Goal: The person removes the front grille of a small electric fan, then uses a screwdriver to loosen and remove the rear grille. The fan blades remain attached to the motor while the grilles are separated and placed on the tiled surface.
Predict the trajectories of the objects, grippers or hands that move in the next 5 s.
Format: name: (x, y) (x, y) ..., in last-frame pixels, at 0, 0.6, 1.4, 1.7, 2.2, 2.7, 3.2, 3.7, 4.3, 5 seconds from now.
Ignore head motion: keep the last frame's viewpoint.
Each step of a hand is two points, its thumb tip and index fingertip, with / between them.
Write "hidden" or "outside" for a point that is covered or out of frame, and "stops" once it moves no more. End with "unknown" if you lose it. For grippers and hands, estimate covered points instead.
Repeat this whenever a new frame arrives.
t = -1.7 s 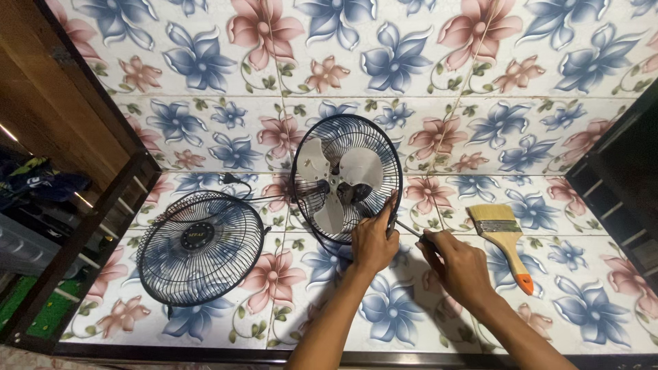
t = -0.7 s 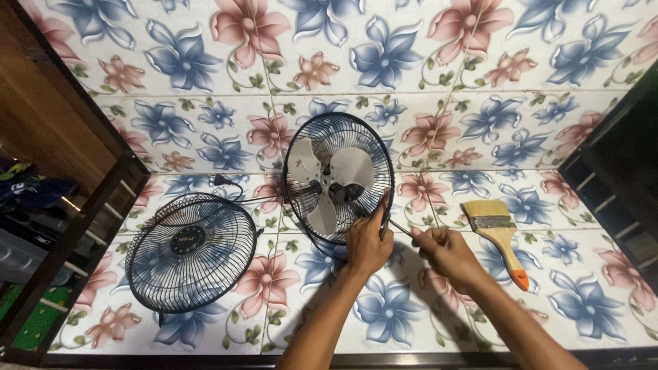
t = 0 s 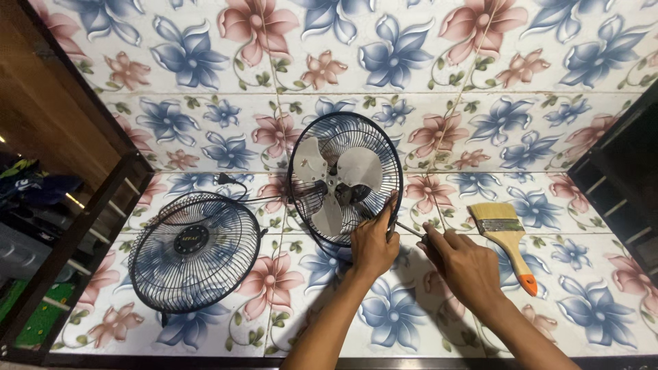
right hand: (424, 251)/(429, 232) (426, 251)/(436, 246) (420, 254)/(430, 239) (421, 245)/(433, 250) (415, 254)/(423, 242) (421, 234)/(415, 252) (417, 251)/(426, 240) (419, 235)/(415, 248) (415, 241)/(422, 239) (408, 238)/(414, 237)

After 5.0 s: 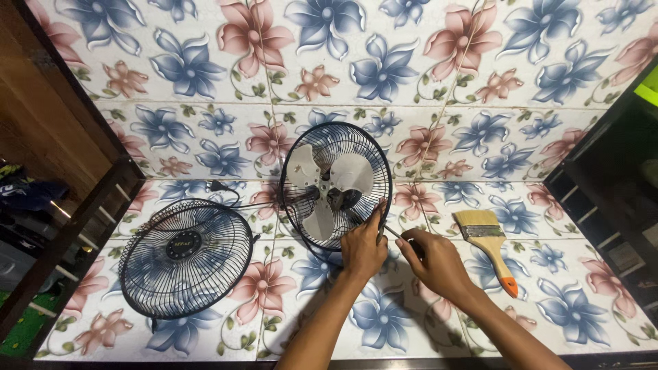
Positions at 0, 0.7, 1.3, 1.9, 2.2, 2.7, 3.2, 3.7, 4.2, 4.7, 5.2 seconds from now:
small black electric fan with grey blades: (335, 189) (334, 189) (343, 193) (353, 191) (355, 189) (357, 189) (357, 189) (365, 196) (386, 199) stops
black-handled screwdriver: (409, 245) (400, 272) (403, 275) (402, 274) (403, 273) (403, 274) (405, 274) (403, 276) (417, 271) (414, 273) (410, 271)
left hand: (384, 238)/(381, 200) (325, 203)/(325, 203) (285, 180)/(276, 174) (315, 232)/(293, 218) (321, 232)/(297, 222) (318, 232)/(307, 234) (311, 231)/(297, 232) (330, 268)/(306, 240) (390, 279)/(383, 276) (356, 209)/(349, 208) (393, 198)/(372, 153)
right hand: (399, 242)/(404, 242) (399, 276)/(400, 278) (387, 277)/(403, 282) (393, 272)/(403, 281) (393, 270)/(403, 279) (392, 271)/(403, 280) (394, 270)/(405, 281) (392, 270)/(403, 281) (406, 264)/(410, 271) (407, 267)/(410, 265) (401, 269)/(406, 265)

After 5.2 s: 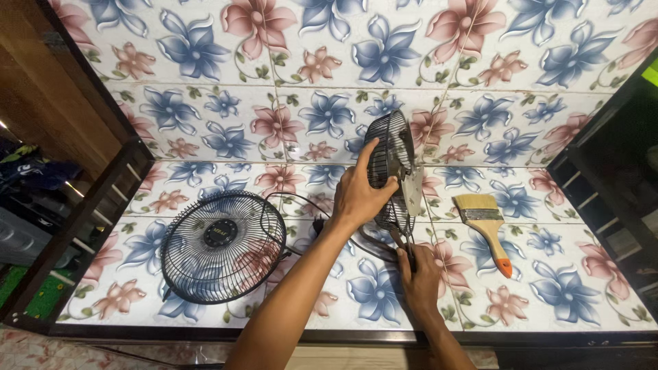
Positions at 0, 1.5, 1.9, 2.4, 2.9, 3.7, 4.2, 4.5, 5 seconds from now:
small black electric fan with grey blades: (391, 182) (346, 181) (345, 178) (346, 177) (357, 173) stops
black-handled screwdriver: (410, 253) (413, 236) (411, 232) (411, 229) (427, 217) (427, 212) (430, 207) (427, 207) (423, 207)
left hand: (394, 181)/(375, 137) (352, 153)/(325, 128) (352, 152)/(325, 128) (343, 142)/(327, 128) (362, 128)/(334, 123) (360, 137)/(328, 128) stops
right hand: (401, 251)/(406, 248) (406, 238)/(408, 222) (405, 235)/(405, 219) (408, 235)/(406, 217) (420, 218)/(426, 213) (420, 210)/(419, 206) (420, 212)/(428, 210) (424, 212)/(423, 200) (416, 204)/(413, 216)

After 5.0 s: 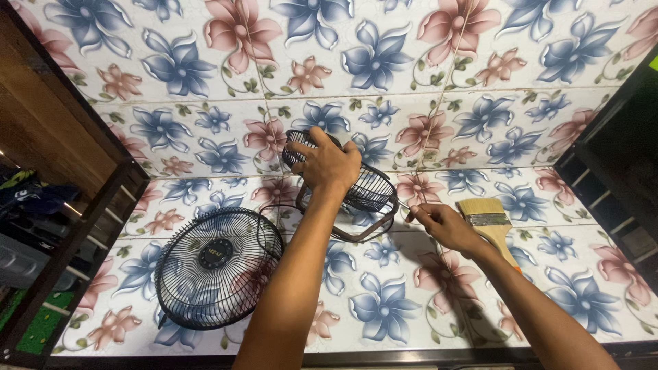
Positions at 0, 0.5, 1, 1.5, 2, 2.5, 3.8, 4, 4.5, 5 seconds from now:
black-handled screwdriver: (421, 214) (425, 212) (423, 211) (425, 210) (424, 210) (427, 206) (404, 223) (397, 261) (411, 259) (420, 186)
left hand: (349, 144)/(314, 136) (348, 144)/(312, 137) (350, 144)/(313, 136) (350, 144)/(311, 136) (351, 145)/(313, 137) (350, 145)/(311, 136) (349, 154)/(306, 125) (357, 149)/(318, 126) (350, 239)/(298, 210) (331, 251)/(314, 224)
right hand: (413, 211)/(411, 224) (420, 216)/(425, 209) (420, 206)/(421, 227) (421, 217)/(428, 206) (421, 207)/(424, 220) (422, 212)/(432, 203) (396, 225)/(398, 210) (386, 260)/(396, 241) (399, 259)/(391, 257) (409, 187)/(410, 180)

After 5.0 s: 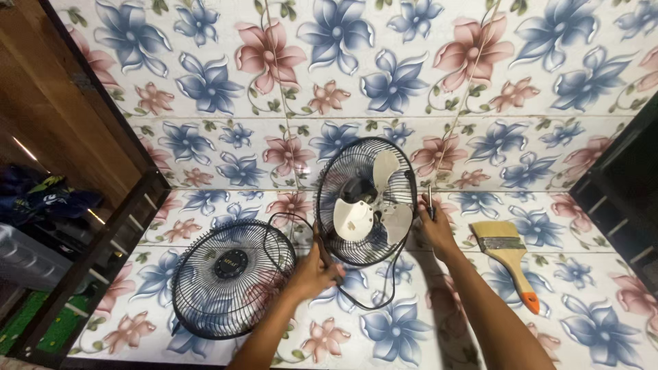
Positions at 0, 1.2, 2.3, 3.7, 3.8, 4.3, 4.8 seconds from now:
round black wire front grille: (233, 276) (233, 276) (233, 276) (224, 274) (221, 274) (220, 269) (217, 277)
black-handled screwdriver: (431, 207) (455, 260) (465, 180) (311, 281) (309, 279) (295, 211) (294, 236)
left hand: (342, 267)/(326, 239) (377, 321)/(372, 312) (358, 201)/(359, 199) (259, 229)/(253, 216) (253, 227)/(249, 218) (255, 238)/(244, 214) (251, 247)/(240, 221)
right hand: (421, 208)/(421, 200) (446, 257)/(447, 261) (455, 179)/(458, 167) (313, 281)/(304, 272) (307, 275)/(302, 271) (290, 224)/(280, 211) (284, 242)/(278, 221)

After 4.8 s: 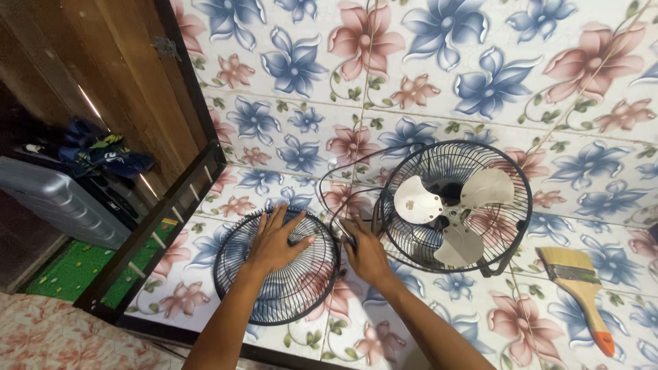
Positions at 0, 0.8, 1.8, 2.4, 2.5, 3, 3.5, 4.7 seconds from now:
small black electric fan with grey blades: (454, 208) (454, 208) (449, 214) (443, 218) stops
round black wire front grille: (277, 265) (275, 267) (277, 266) (277, 266) (277, 266) (263, 252) (251, 261) (461, 233)
black-handled screwdriver: (347, 235) (520, 315) (555, 300) stops
left hand: (312, 241)/(302, 212) (241, 304)/(202, 289) (385, 238)/(370, 224) (297, 292)/(300, 290) (257, 289)/(254, 285) (233, 253)/(201, 244) (224, 271)/(199, 262) (439, 276)/(381, 237)
right hand: (346, 241)/(343, 219) (530, 328)/(537, 311) (501, 279)/(523, 261) (399, 319)/(401, 298) (365, 307)/(368, 287) (296, 277)/(322, 254) (289, 277)/(312, 250) (520, 253)/(564, 224)

